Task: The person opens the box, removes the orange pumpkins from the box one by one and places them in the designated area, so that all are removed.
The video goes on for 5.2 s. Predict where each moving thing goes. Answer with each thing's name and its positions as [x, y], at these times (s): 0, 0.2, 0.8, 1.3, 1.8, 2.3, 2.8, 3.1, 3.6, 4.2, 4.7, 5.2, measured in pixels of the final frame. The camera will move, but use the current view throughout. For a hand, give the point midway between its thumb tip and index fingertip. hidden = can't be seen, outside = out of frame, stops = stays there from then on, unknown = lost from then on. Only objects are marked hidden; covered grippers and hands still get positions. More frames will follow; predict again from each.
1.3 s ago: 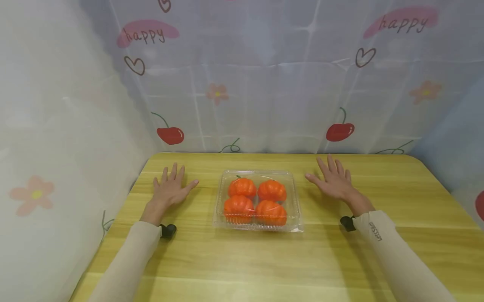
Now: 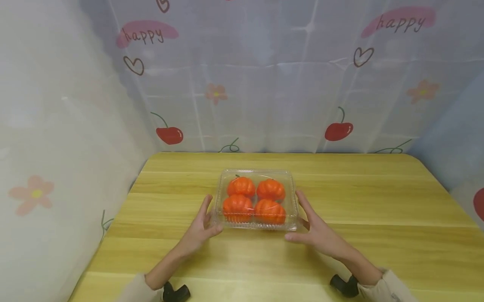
right hand: [293, 210] [291, 212] [289, 213] [290, 212] [291, 210] [290, 209] [291, 208] [291, 209] [295, 207] [294, 212] [295, 212] [289, 182]

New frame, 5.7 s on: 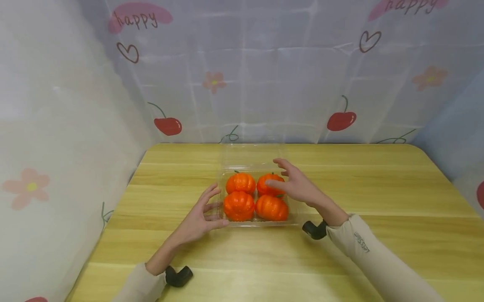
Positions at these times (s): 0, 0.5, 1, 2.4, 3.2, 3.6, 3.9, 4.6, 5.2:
small orange pumpkin: [271, 185] [270, 185] [269, 185] [275, 179] [283, 177] [290, 176] [294, 179] [307, 183] [319, 181]
small orange pumpkin: [271, 208] [271, 208] [271, 208] [271, 208] [279, 208] [279, 202] [276, 192] [277, 186] [277, 186]
right hand: [271, 171] [268, 177] [272, 180] [281, 177] [290, 177] [296, 178] [299, 178] [312, 181] [321, 182]

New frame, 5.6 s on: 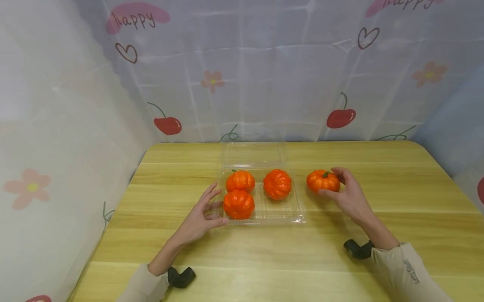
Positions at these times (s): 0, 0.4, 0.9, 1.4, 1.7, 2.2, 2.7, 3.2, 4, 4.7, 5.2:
small orange pumpkin: [278, 185] [278, 185] [278, 185] [278, 185] [278, 185] [278, 185] [278, 185] [278, 185] [272, 188] [271, 197] [268, 198]
right hand: [327, 180] [326, 181] [326, 184] [327, 186] [327, 185] [327, 184] [317, 186] [290, 187] [273, 179] [271, 184] [266, 188]

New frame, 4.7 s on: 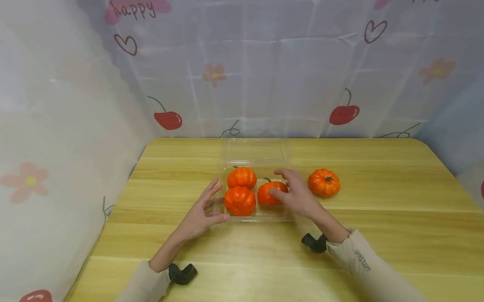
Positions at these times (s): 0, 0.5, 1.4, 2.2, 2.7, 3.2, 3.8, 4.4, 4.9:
small orange pumpkin: [272, 194] [270, 195] [270, 195] [271, 192] [281, 187] [288, 188] [313, 190] [345, 184] [359, 181]
right hand: [273, 182] [268, 185] [270, 189] [277, 186] [287, 183] [292, 185] [315, 190] [346, 182] [362, 178]

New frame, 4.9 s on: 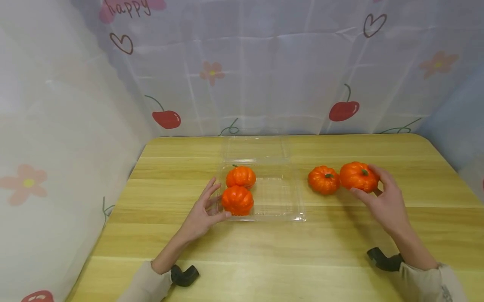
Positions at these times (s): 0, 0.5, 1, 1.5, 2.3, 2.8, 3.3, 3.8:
right hand: [362, 175] [362, 181] [360, 182] [359, 183] [358, 183] [360, 180] [329, 187] [283, 190]

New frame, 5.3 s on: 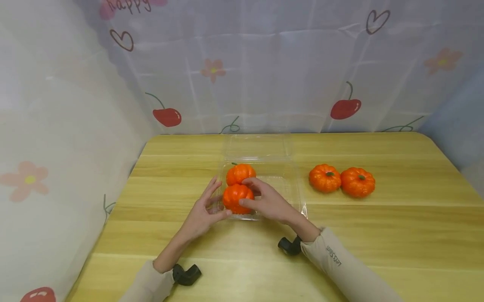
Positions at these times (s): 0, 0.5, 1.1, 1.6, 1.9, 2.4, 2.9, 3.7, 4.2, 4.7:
small orange pumpkin: [238, 199] [238, 197] [238, 197] [239, 196] [239, 194] [242, 191] [253, 194] [263, 199] [276, 203] [289, 204]
right hand: [241, 192] [241, 192] [240, 193] [241, 192] [241, 191] [245, 191] [255, 197] [266, 199] [280, 199] [294, 198]

